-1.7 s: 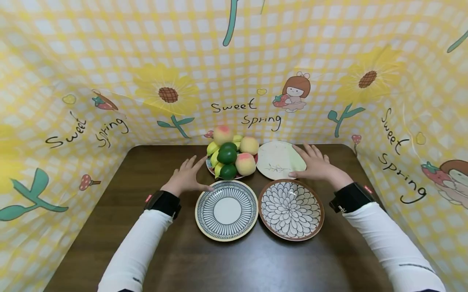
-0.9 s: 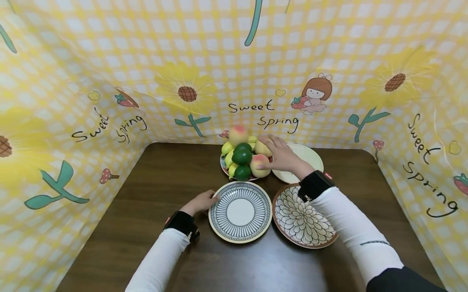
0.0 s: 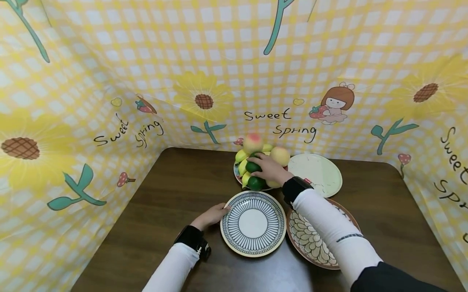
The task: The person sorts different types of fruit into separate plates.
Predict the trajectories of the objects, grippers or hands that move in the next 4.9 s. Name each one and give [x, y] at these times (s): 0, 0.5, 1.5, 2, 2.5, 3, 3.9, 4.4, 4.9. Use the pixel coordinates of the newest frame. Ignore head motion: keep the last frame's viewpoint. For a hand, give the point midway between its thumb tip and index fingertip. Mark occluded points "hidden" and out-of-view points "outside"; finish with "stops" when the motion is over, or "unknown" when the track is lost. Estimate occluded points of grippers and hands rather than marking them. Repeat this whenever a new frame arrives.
green lime: [254, 165] [252, 166] [256, 177] [255, 216] [250, 205] [251, 203] [255, 201] stops
right hand: [242, 166] [243, 166] [245, 177] [244, 217] [241, 206] [242, 204] [244, 181] stops

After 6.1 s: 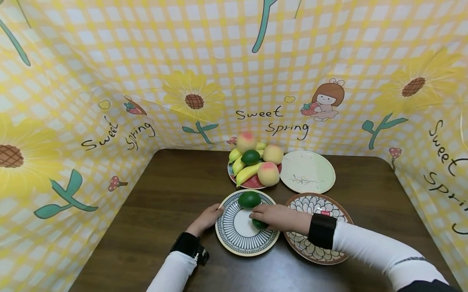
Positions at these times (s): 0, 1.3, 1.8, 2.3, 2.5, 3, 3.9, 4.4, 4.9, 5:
green lime: [251, 157] [251, 157] [248, 157] [248, 159] [248, 159] [250, 158] [237, 220] stops
right hand: [251, 220] [242, 165] [237, 158] [239, 159] [239, 158] [239, 158] [229, 222] stops

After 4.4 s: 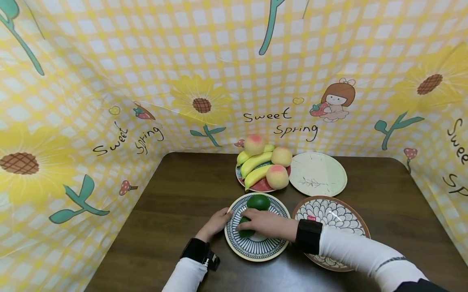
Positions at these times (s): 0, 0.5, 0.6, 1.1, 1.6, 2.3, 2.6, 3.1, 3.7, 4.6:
left hand: [227, 210] [227, 211] [226, 211] [226, 211] [226, 210] [226, 211] [228, 211] [221, 210] [234, 171] [280, 169]
right hand: [237, 230] [237, 229] [237, 229] [270, 221] [338, 216] [350, 223] stops

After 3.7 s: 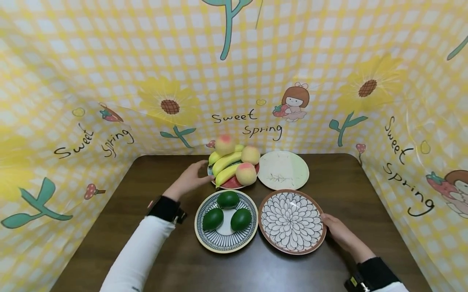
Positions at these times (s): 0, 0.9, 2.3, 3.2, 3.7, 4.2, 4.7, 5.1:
peach: [246, 174] [247, 175] [249, 177] [276, 186] [295, 205] [306, 213] [309, 220] [309, 220]
left hand: [203, 169] [249, 167] [250, 175] [277, 186] [296, 206] [306, 214] [309, 221] [311, 223]

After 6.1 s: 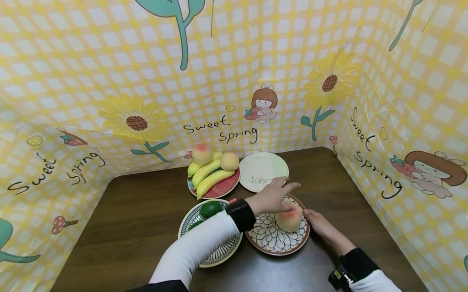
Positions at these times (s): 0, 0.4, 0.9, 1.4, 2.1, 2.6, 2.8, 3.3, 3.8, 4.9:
peach: [230, 161] [230, 161] [230, 161] [230, 161] [233, 162] [232, 164] [232, 163] [230, 165] [240, 171] [271, 203]
left hand: [289, 196] [265, 163] [236, 155] [230, 152] [229, 159] [229, 162] [228, 162] [228, 164] [238, 168] [267, 202]

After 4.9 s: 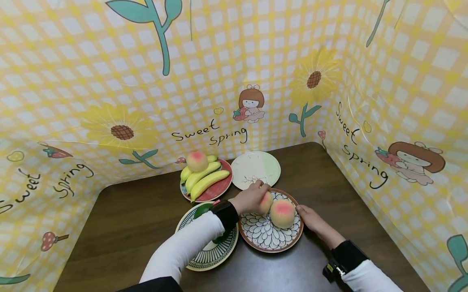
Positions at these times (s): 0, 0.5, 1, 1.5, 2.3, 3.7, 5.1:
peach: [197, 161] [197, 161] [197, 161] [197, 161] [197, 161] [197, 159] [260, 227]
left hand: [260, 202] [262, 202] [262, 203] [265, 202] [224, 157] [198, 158] [261, 231]

